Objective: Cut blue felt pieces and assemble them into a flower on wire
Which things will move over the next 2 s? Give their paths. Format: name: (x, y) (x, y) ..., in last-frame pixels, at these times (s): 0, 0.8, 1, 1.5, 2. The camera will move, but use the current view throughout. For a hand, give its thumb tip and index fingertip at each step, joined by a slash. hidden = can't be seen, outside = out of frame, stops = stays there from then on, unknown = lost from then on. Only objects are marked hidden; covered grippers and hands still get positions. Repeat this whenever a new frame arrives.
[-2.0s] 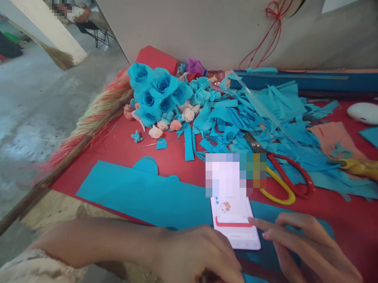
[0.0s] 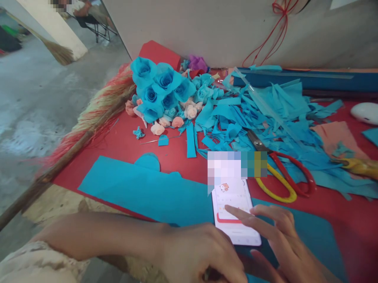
small folded blue felt piece: (255, 279) (255, 279) (254, 279) outside outside
left hand: outside/(214, 281) outside/(212, 282) outside/(212, 282) outside outside
right hand: (253, 246)/(236, 213) (256, 237)/(244, 202) (263, 231)/(251, 200) (261, 218)/(254, 189) (229, 205)/(218, 176)

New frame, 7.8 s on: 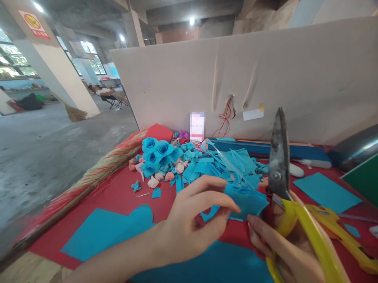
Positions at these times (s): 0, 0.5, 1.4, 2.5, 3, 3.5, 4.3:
small folded blue felt piece: (245, 202) (248, 208) (245, 216) (198, 164) (201, 170) (202, 171) (204, 174)
scissors with red and yellow handles: (285, 204) (286, 204) (293, 203) (231, 215) (231, 216) (231, 218) (232, 223)
left hand: (226, 208)/(239, 212) (228, 209)/(238, 216) (241, 223)/(241, 188) (205, 165)/(200, 188) (212, 174)/(204, 197) (211, 176)/(203, 202) (211, 175)/(204, 202)
right hand: (247, 215)/(257, 191) (246, 210)/(262, 186) (248, 209)/(261, 188) (221, 199)/(211, 207) (219, 217)/(215, 210) unknown

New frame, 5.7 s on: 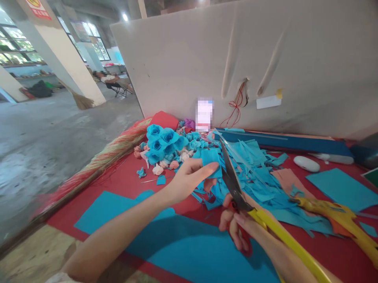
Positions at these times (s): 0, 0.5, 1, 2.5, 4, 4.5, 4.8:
small folded blue felt piece: (211, 163) (215, 169) (217, 169) (212, 163) (237, 202) (247, 201) (242, 196)
scissors with red and yellow handles: (246, 208) (246, 211) (246, 209) (245, 209) (274, 188) (290, 185) (290, 190)
left hand: (220, 163)/(209, 188) (226, 172)/(208, 196) (225, 171)/(206, 195) (218, 165)/(197, 176) (234, 178)/(226, 216) (248, 203)/(230, 206) (243, 206)/(228, 214)
right hand: (226, 205)/(221, 208) (226, 206)/(222, 211) (228, 202)/(225, 209) (227, 205)/(227, 219) (242, 198)/(250, 180) (257, 190)/(266, 177) (247, 201)/(256, 182)

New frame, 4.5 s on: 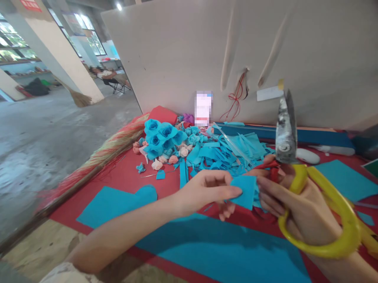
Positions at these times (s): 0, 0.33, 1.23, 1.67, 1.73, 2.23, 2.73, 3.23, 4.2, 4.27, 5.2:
small folded blue felt piece: (244, 191) (240, 187) (211, 155) (212, 160) (212, 160) (210, 162) (213, 160) (214, 159) (209, 155) (208, 155) (238, 179)
scissors with red and yellow handles: (288, 175) (288, 180) (253, 195) (240, 200) (240, 200) (240, 203) (241, 202) (243, 204) hidden hidden (287, 181)
left hand: (245, 193)/(227, 197) (240, 197)/(225, 205) (221, 158)/(209, 186) (220, 163)/(204, 188) (220, 165)/(204, 189) (219, 167)/(202, 185) (223, 165)/(206, 187) (221, 163)/(197, 181) (212, 158)/(200, 176) (210, 158)/(197, 176) (245, 186)/(227, 200)
right hand: (255, 180)/(264, 168) (244, 191)/(254, 172) unknown

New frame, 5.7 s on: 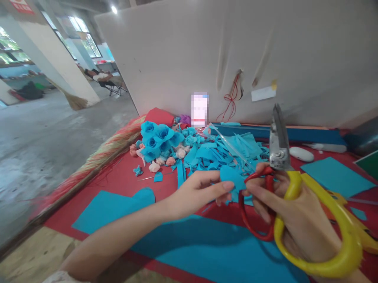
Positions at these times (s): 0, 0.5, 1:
small folded blue felt piece: (232, 181) (194, 142) (190, 140)
left hand: (235, 182)/(223, 198) (195, 142)/(196, 156) (191, 142)/(193, 154)

